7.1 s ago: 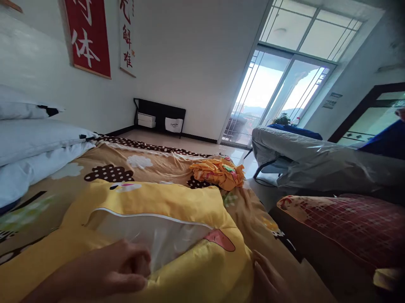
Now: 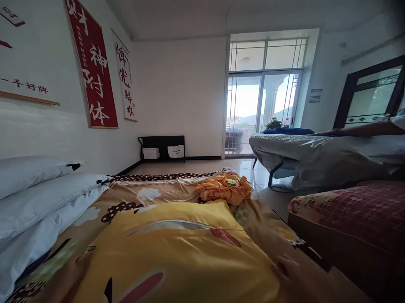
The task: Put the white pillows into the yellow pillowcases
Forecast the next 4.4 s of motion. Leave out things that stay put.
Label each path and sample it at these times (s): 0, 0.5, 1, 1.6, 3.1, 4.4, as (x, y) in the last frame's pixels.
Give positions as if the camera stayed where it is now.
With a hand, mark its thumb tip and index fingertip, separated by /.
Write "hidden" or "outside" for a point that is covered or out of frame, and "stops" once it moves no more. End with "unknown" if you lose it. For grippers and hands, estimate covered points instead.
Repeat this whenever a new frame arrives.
pillow in yellow cartoon pillowcase: (174, 257) (173, 258) (171, 260) (175, 247) (180, 248) (182, 248)

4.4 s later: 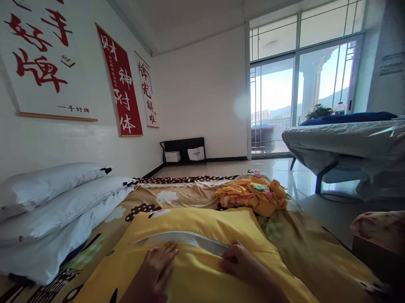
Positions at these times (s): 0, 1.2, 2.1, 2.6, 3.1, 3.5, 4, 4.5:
left hand: (170, 268)/(180, 252) (212, 253)/(214, 247) (209, 261)/(212, 266) (209, 265)/(213, 270) (209, 266)/(212, 270) (205, 251)/(213, 248) (227, 260)/(234, 256) (227, 270)/(243, 258)
right hand: (221, 262)/(230, 272) (223, 242)/(220, 243) (223, 270)/(218, 263) (227, 268)/(218, 264) (226, 274)/(231, 272) (236, 248)/(228, 237) (249, 246)/(242, 244) (239, 257)/(242, 257)

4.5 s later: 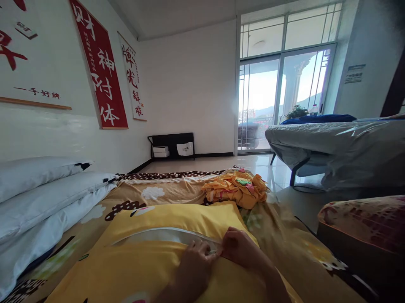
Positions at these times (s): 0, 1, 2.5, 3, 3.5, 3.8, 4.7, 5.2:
pillow in yellow cartoon pillowcase: (171, 257) (173, 257) (174, 257) (174, 255) (162, 249) (160, 251) (164, 247) (163, 249)
left hand: (209, 264)/(225, 251) (213, 275)/(221, 252) (206, 278)/(217, 253) (108, 256)/(116, 244) (101, 262)/(103, 253) (99, 263)/(105, 247) (100, 259)/(106, 255) (102, 254)/(98, 263)
right hand: (222, 251)/(224, 250) (223, 251)/(213, 249) (222, 250)/(220, 257) (217, 247)/(218, 253) (211, 240)/(206, 238) (114, 258)/(111, 254) (108, 260)/(105, 268) (104, 266)/(102, 273)

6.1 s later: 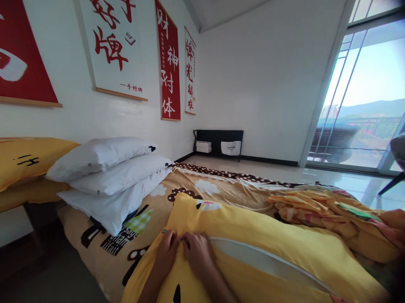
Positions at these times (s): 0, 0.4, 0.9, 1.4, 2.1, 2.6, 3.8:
pillow in yellow cartoon pillowcase: (246, 262) (247, 267) (247, 271) (246, 271) (248, 275) (249, 273) (249, 280)
right hand: (185, 240)/(181, 243) (183, 238)/(181, 241) (178, 244)/(175, 244) (178, 241)/(176, 243) (179, 240)/(177, 243) (169, 247)/(172, 247) (255, 258)/(250, 263)

